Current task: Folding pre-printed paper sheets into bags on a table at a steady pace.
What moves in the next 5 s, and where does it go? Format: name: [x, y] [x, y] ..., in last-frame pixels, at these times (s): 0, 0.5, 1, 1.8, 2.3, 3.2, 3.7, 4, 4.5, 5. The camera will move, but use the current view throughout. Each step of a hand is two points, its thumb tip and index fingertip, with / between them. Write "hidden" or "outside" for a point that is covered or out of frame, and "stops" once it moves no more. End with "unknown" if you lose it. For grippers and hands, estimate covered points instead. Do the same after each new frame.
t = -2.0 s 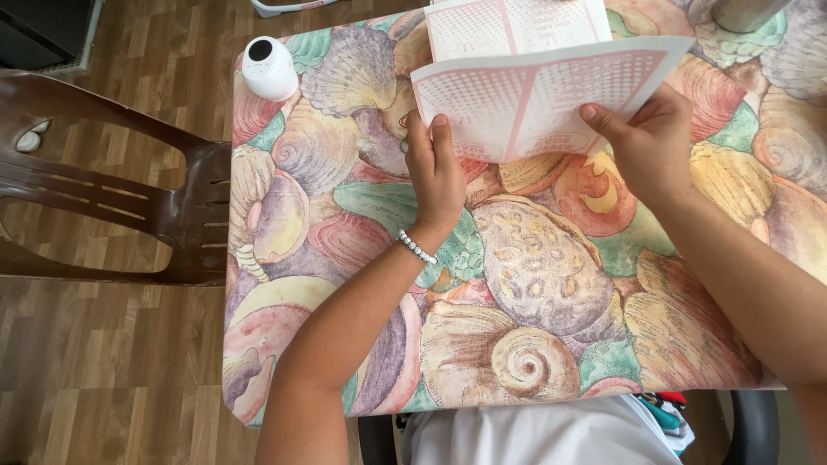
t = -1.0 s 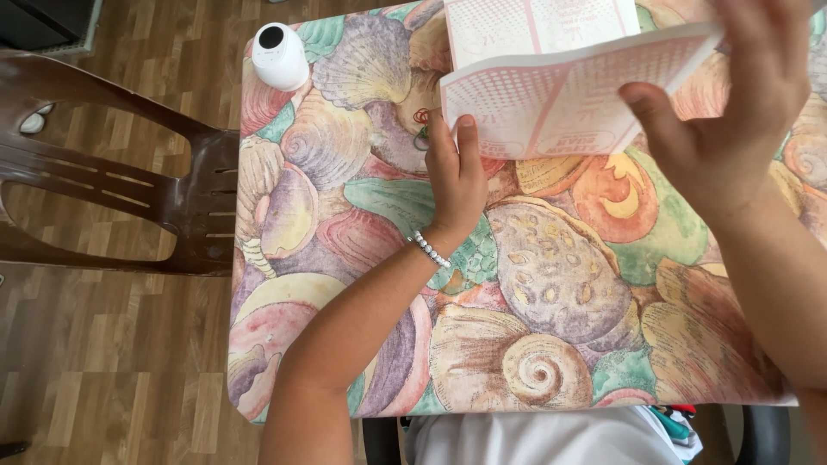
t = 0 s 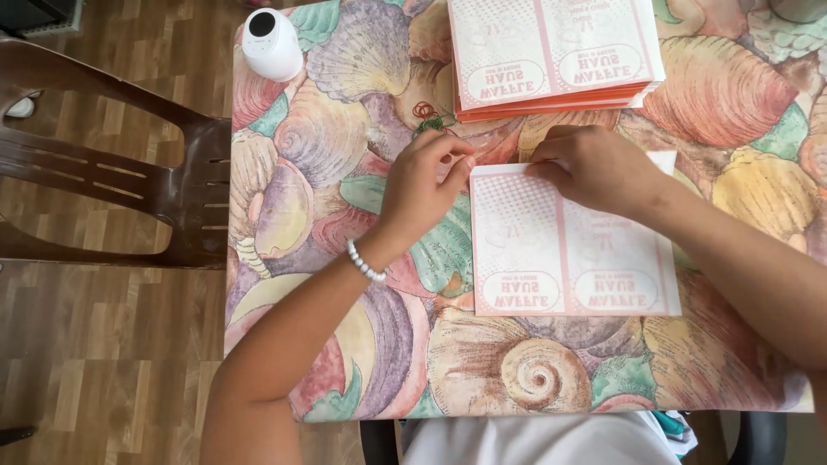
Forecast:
left hand: [474, 165]/[474, 156] [483, 172]/[489, 164] [490, 171]/[495, 166] [480, 172]/[479, 178] [482, 176]/[489, 175] [475, 181]/[472, 199] [485, 184]/[480, 190] [486, 183]/[483, 187] [491, 188]/[504, 178] [493, 204]/[509, 176]
right hand: [535, 168]/[532, 166] [535, 170]/[536, 168] [530, 168]/[530, 165] [548, 169]/[544, 171] [549, 183]/[527, 173] [556, 183]/[517, 177] [544, 184]/[531, 183] [546, 180]/[527, 180] [545, 182]/[539, 183] [553, 179]/[569, 185]

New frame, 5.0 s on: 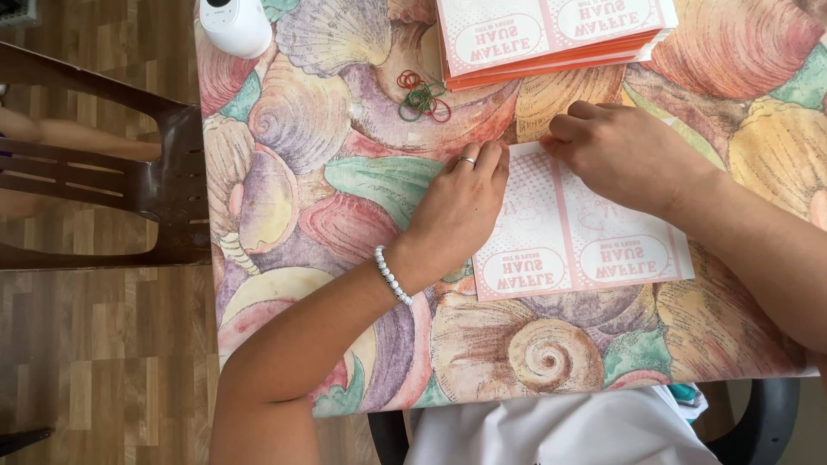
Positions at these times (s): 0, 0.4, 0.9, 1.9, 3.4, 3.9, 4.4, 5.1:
orange and white printed waffle paper sheet: [570, 213] [568, 216] [568, 214] [570, 217] [632, 144] [610, 183] [553, 237] [558, 230]
left hand: [489, 182]/[504, 150] [491, 178]/[525, 145] [488, 178]/[525, 144] [479, 176]/[506, 149] [541, 156]/[540, 128] [547, 174]/[539, 173] [468, 183]/[452, 165] [471, 195]/[462, 161]
right hand: [553, 150]/[570, 155] [600, 147]/[596, 154] [654, 133]/[646, 149] [606, 150]/[583, 152] [682, 71]/outside [553, 77]/[535, 96] [478, 142]/[473, 133] [475, 149]/[470, 141]

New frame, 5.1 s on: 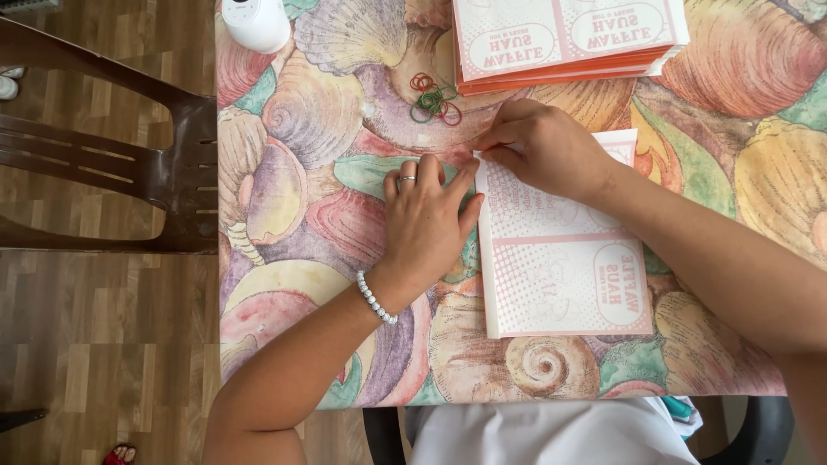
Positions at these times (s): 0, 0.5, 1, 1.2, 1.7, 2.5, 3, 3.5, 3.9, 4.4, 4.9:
left hand: [480, 199]/[472, 165] [478, 199]/[476, 165] [479, 198]/[473, 163] [480, 198]/[474, 165] [480, 197]/[472, 157] [481, 197]/[473, 160] [481, 198]/[471, 162] [477, 190]/[504, 151] [485, 188]/[506, 156] [499, 183]/[511, 159] [508, 183]/[540, 154]
right hand: [486, 154]/[481, 146] [520, 160]/[523, 167] [522, 161]/[532, 176] [522, 159]/[534, 176] [520, 164]/[529, 174] [521, 163]/[516, 171] [521, 165]/[501, 165] [546, 167]/[540, 161] [555, 163]/[534, 161] [600, 170]/[583, 163] [618, 162]/[574, 156]

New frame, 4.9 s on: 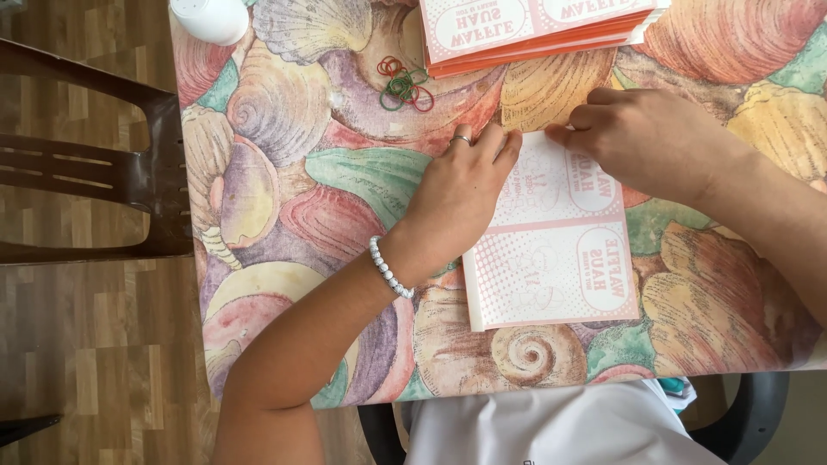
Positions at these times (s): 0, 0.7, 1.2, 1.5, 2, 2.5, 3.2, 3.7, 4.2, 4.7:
orange and white printed waffle paper sheet: [545, 223] [545, 228] [543, 224] [541, 222] [540, 219] [610, 127] [605, 169] [564, 162] [558, 146] [595, 130]
left hand: [483, 168]/[515, 135] [474, 164]/[519, 138] [486, 164]/[521, 133] [502, 160]/[487, 131] [499, 151]/[478, 145] [504, 143]/[508, 122] [486, 132]/[492, 111] [485, 111]/[478, 88] [525, 176]/[482, 80] [491, 148]/[484, 126]
right hand: [599, 138]/[553, 134] [616, 143]/[600, 143] [567, 132]/[542, 134] [606, 137]/[581, 138] [611, 171]/[609, 52] [643, 101]/[655, 73] [661, 125]/[649, 114] [698, 176]/[669, 55] [570, 137]/[593, 2] [603, 111]/[645, 6]

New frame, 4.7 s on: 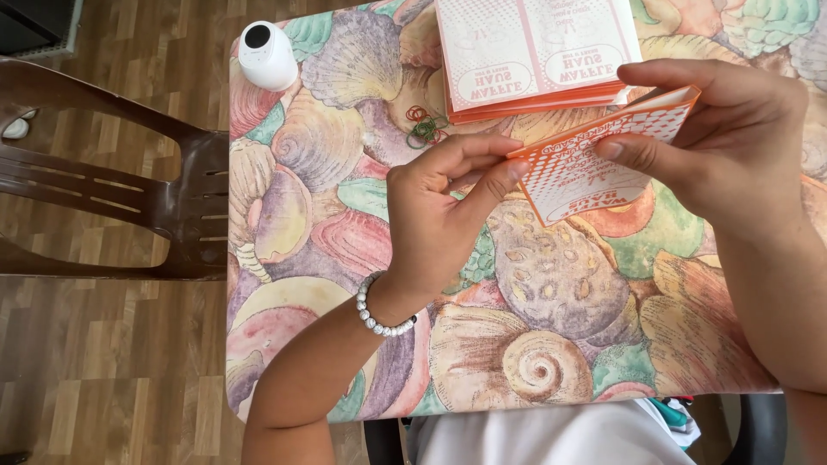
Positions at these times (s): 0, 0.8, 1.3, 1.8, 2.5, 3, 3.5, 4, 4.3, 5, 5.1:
orange and white printed waffle paper sheet: [597, 158] [500, 218] [517, 231] [520, 205] [547, 176] [578, 198] [562, 166] [586, 193] stops
left hand: [519, 167]/[513, 150] [498, 159]/[492, 147] [500, 172]/[490, 157] [502, 172]/[491, 159] [491, 156]/[484, 155] [508, 172]/[501, 172] [489, 173]/[483, 172] [523, 211]/[526, 169] [531, 230]/[529, 172] [530, 234]/[533, 177] [530, 234]/[533, 177]
right hand: [602, 147]/[629, 73] [576, 244]/[561, 199] [605, 209]/[605, 194] [586, 176]/[600, 155] [622, 141]/[639, 60] [584, 117]/[579, 77] [510, 194]/[525, 198] [551, 242]/[551, 237] [562, 243]/[557, 235] [601, 239]/[590, 229] [600, 241]/[589, 228]

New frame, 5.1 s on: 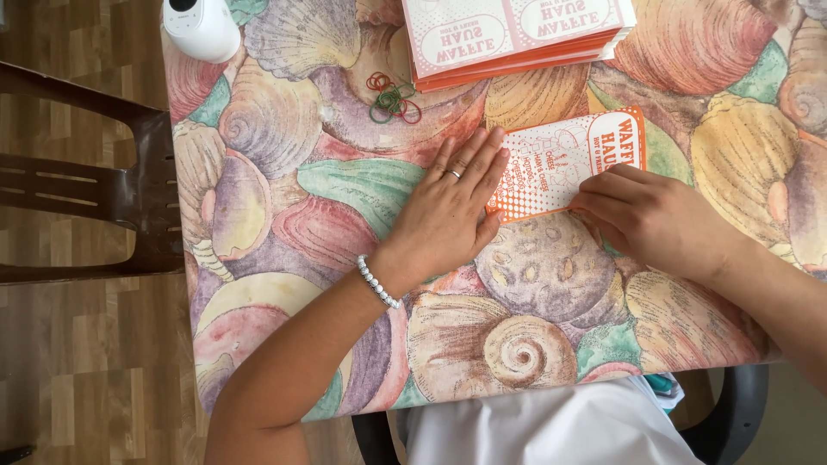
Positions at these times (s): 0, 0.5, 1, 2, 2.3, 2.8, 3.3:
left hand: [508, 215]/[510, 151] [505, 216]/[506, 154] [508, 218]/[509, 151] [508, 214]/[501, 148] [510, 215]/[496, 148] [508, 191]/[479, 157] [492, 150]/[480, 133]
right hand: [583, 219]/[572, 205] [606, 210]/[603, 197] [575, 182]/[565, 164] [596, 220]/[578, 208] [596, 187]/[569, 166] [621, 136]/[589, 119] [603, 131]/[599, 128]

